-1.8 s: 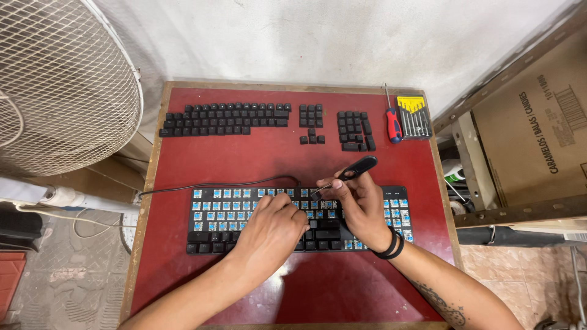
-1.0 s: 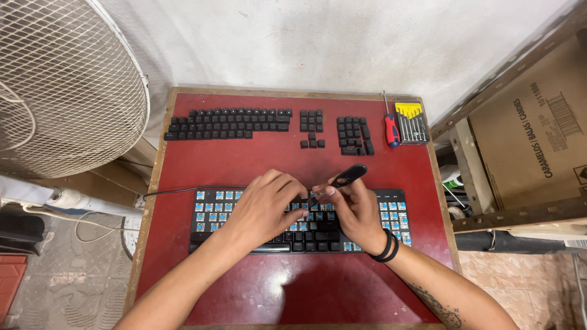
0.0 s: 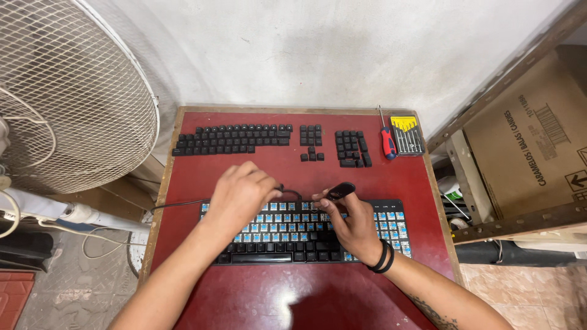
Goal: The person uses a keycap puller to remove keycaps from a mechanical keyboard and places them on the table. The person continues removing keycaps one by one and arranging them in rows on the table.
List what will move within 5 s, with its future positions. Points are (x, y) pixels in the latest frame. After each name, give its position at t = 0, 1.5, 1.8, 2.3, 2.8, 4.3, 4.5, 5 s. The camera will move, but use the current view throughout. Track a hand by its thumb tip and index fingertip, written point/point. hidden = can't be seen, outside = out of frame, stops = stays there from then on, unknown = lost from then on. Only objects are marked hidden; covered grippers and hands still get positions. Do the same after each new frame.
black wire keycap puller: (338, 192) (332, 186) (324, 212) (320, 232) (352, 199) stops
small black keycap: (280, 188) (258, 148) stops
small black keycap: hidden hidden hidden hidden hidden (313, 211) (280, 185) (270, 168)
left hand: (277, 193)/(276, 189) (299, 223)/(300, 217) (300, 226)/(297, 226) (299, 226)/(294, 228) (305, 228)/(303, 221) (311, 217)/(311, 213) (280, 192)/(279, 188) (265, 170)/(268, 168)
right hand: (325, 199)/(325, 194) (324, 196)/(321, 192) (316, 223)/(313, 218) (311, 230)/(305, 230) (336, 208)/(334, 205) (341, 201)/(337, 196) (342, 201)/(340, 196) (340, 204)/(340, 203)

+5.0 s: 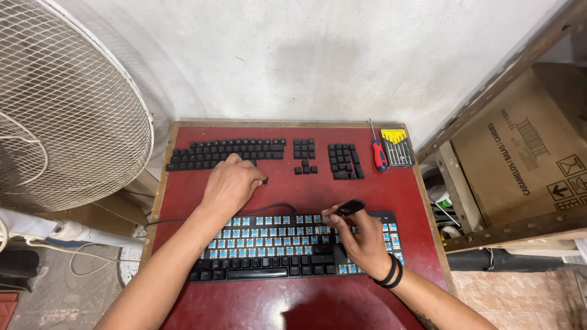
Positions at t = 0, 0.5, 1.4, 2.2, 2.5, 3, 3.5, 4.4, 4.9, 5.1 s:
black wire keycap puller: (348, 209) (346, 209) (328, 236) (326, 250) (326, 249) (331, 229) (327, 232) (345, 215) stops
small black keycap: (265, 181) (262, 162) stops
wide black Enter keycap: (323, 249) (323, 249) (323, 249) hidden hidden (321, 232) hidden hidden hidden hidden
left hand: (260, 183)/(263, 180) (257, 164)/(258, 162) (313, 258)/(311, 246) (319, 262)/(311, 245) (322, 259)/(311, 242) (323, 242)/(320, 227) (315, 229)/(308, 234) (321, 249)/(317, 254) (319, 245)/(318, 246) (316, 247)/(317, 237)
right hand: (334, 217)/(334, 216) (332, 218)/(331, 214) (334, 244)/(346, 242) (335, 256)/(337, 242) (335, 255)/(336, 242) (332, 239)/(329, 231) (326, 237)/(323, 224) (334, 221)/(336, 208) stops

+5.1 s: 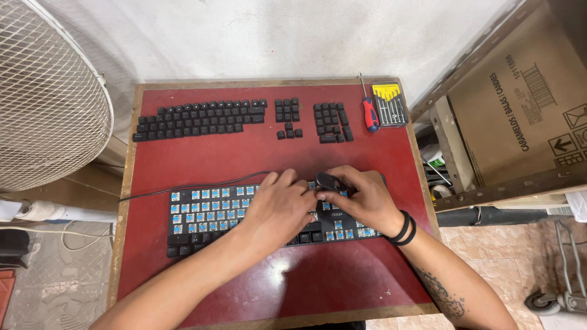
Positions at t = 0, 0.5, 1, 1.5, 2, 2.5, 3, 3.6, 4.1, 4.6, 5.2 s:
black wire keycap puller: (329, 182) (319, 191) (333, 179) (325, 177) (323, 171) (328, 166) (227, 188) (181, 242) (187, 239) (183, 223) (231, 195)
wide black Enter keycap: hidden (311, 203) (259, 154) (256, 131) (251, 128) stops
black Shift keycap: (179, 239) (179, 239) (179, 239) (179, 239) (179, 239) (179, 239) (179, 239) hidden hidden (159, 231) (142, 162)
left hand: (306, 217)/(305, 206) (308, 203)/(307, 202) (253, 157)/(250, 156) (247, 130)/(244, 137) (238, 132)/(234, 130) (159, 225)/(163, 220) (171, 247)/(168, 237) (175, 251)/(170, 238) (173, 250)/(172, 235) (161, 239)/(160, 230) (138, 166)/(137, 160)
right hand: (322, 193)/(321, 176) (315, 214)/(316, 167) (326, 191)/(328, 160) (332, 190)/(322, 169) (325, 189)/(328, 166) (329, 183)/(329, 199) (220, 211)/(217, 205) (189, 248)/(188, 228) (199, 245)/(196, 228) (189, 238)/(186, 216) (232, 208)/(233, 191)

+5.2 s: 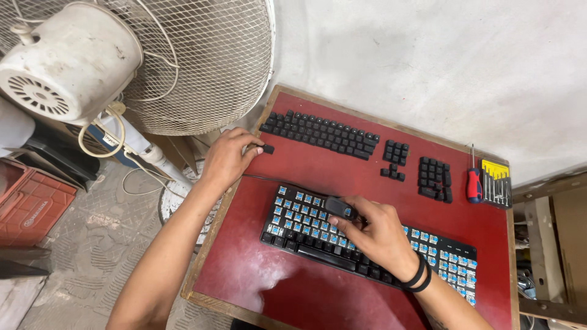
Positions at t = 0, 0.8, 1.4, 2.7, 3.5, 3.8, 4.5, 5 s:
black wire keycap puller: (339, 208) (337, 208) (336, 208) (305, 219) (306, 218) (327, 206) (340, 202) (343, 198)
black Shift keycap: (266, 148) (264, 135) stops
small black keycap: (291, 235) (291, 235) (291, 235) (291, 235) (303, 226) (307, 223) (316, 212) (319, 210)
left hand: (260, 150)/(261, 145) (258, 138)/(260, 134) (259, 139)/(261, 134) (271, 222)/(272, 219) (281, 225)/(281, 210) (304, 233)/(302, 205) (320, 222)/(315, 197) (325, 216)/(315, 208)
right hand: (337, 220)/(341, 205) (331, 219)/(339, 205) (330, 221)/(338, 205) (294, 230)/(289, 220) (298, 224)/(295, 224) (315, 212)/(311, 209) (328, 203)/(320, 198) (332, 200)/(326, 192)

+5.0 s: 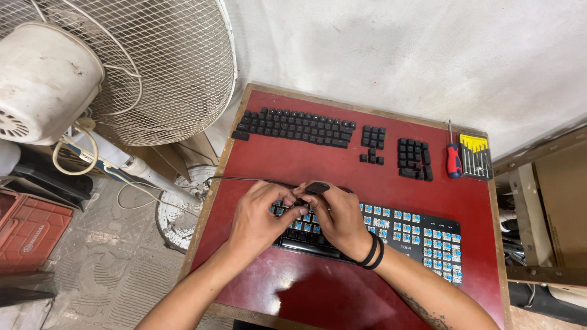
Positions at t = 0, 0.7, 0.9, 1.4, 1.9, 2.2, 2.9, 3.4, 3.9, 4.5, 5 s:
black wire keycap puller: (316, 189) (316, 185) (327, 175) (334, 170) (330, 173) (327, 174) (322, 193) (294, 218) (288, 230) (310, 201) (310, 201)
small black keycap: (295, 204) hidden hidden hidden hidden hidden (253, 137) stops
small black keycap: (290, 234) (290, 234) (290, 234) (290, 234) (290, 234) (290, 234) (290, 234) hidden hidden (294, 216) (296, 214)
left hand: (303, 209)/(291, 202) (299, 200)/(295, 201) (281, 188)/(277, 191) (247, 149)/(244, 153) (252, 146)/(248, 144) (252, 141)/(249, 139) (282, 192)/(284, 191) (285, 208)/(286, 207) (285, 207)/(286, 205) (290, 225)/(288, 213) (293, 220)/(287, 211)
right hand: (305, 192)/(299, 184) (307, 189)/(302, 181) (315, 181)/(311, 174) (323, 178)/(319, 170) (318, 182)/(315, 173) (318, 183)/(313, 175) (313, 207)/(311, 195) (289, 225)/(288, 216) (283, 227)/(278, 225) (303, 207)/(298, 199) (303, 205)/(298, 198)

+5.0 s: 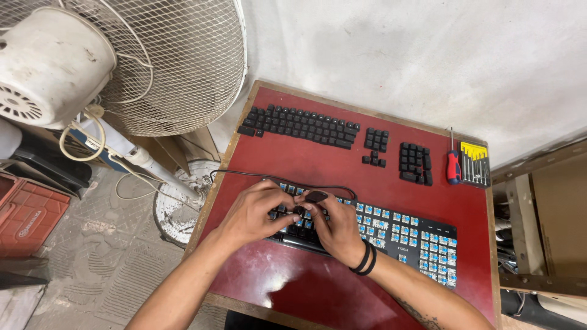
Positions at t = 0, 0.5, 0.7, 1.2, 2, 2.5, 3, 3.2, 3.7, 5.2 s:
black wire keycap puller: (314, 197) (319, 193) (325, 189) (358, 191) (351, 195) (303, 215) (299, 225) (301, 226) (325, 196) (331, 194)
small black keycap: (298, 210) (301, 212) (302, 210) (265, 154) (267, 135) stops
small black keycap: (303, 233) (303, 233) (303, 233) (303, 233) (303, 233) hidden hidden hidden (308, 212) (315, 206)
left hand: (295, 215)/(290, 206) (300, 216)/(298, 208) (300, 212)/(298, 206) (261, 155)/(261, 153) (266, 139)/(266, 135) (296, 208)/(300, 201) (297, 207)/(299, 202) (299, 207)/(298, 203) (303, 219)/(303, 209) (311, 211)/(309, 207)
right hand: (307, 201)/(302, 194) (311, 199)/(307, 187) (316, 197)/(314, 183) (349, 198)/(345, 185) (341, 206)/(340, 198) (303, 224)/(299, 212) (297, 226)/(292, 221) (297, 225)/(292, 222) (318, 204)/(315, 198) (321, 202)/(318, 194)

